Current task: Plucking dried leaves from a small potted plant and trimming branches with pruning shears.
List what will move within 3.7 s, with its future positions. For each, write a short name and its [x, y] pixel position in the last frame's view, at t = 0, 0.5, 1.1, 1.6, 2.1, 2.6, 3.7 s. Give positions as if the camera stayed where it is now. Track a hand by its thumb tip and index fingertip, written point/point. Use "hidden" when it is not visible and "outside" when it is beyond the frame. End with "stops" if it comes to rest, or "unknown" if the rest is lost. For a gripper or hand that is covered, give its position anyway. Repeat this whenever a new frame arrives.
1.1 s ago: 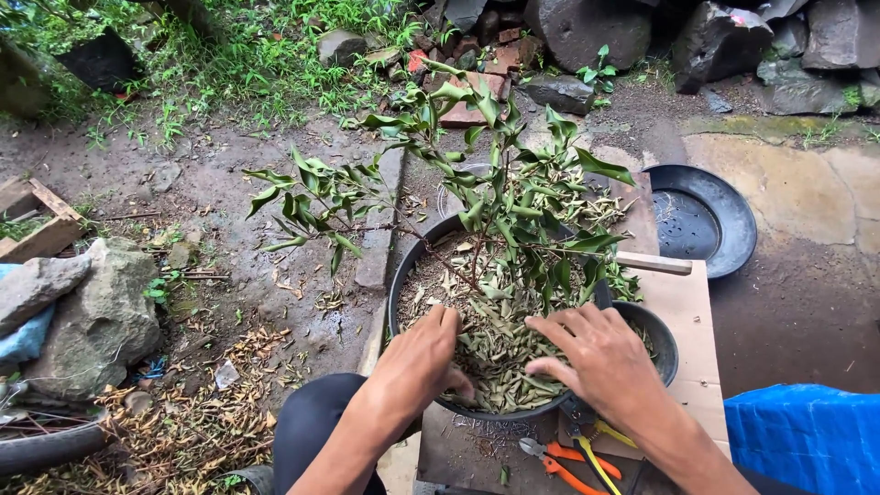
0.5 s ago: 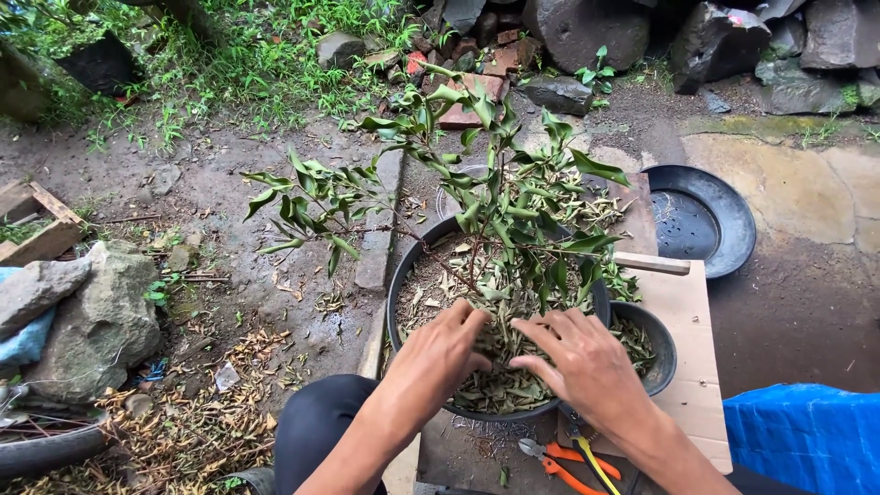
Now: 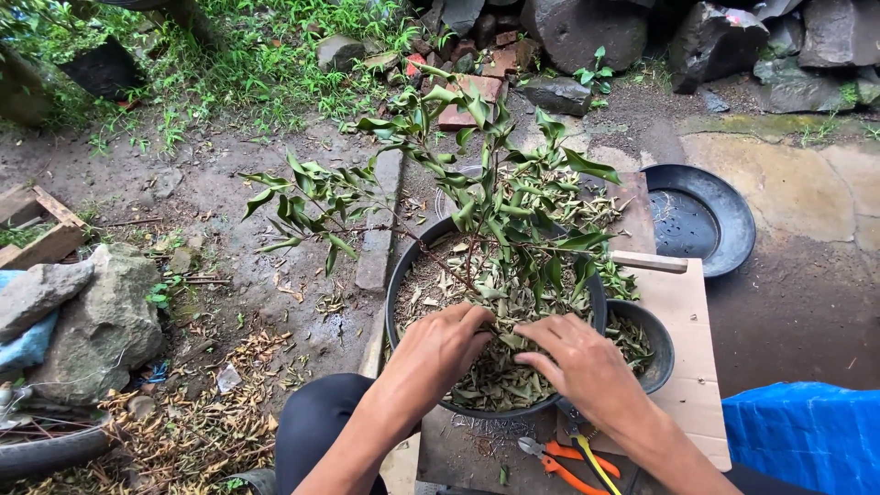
bunch of dried curled leaves: [502, 346] [511, 345] [521, 346] [516, 347] [499, 342] [500, 337] [496, 333]
left hand: [488, 338]/[487, 324] [491, 340]/[498, 314] [510, 359]/[505, 308] [511, 365]/[513, 316] [473, 348]/[481, 328] [472, 343]/[479, 318] [466, 342]/[473, 317]
right hand: [519, 363]/[515, 327] [542, 335]/[535, 315] [616, 325]/[614, 314] [525, 371]/[522, 314] [523, 357]/[508, 314] [514, 361]/[509, 308] [523, 350]/[515, 307]

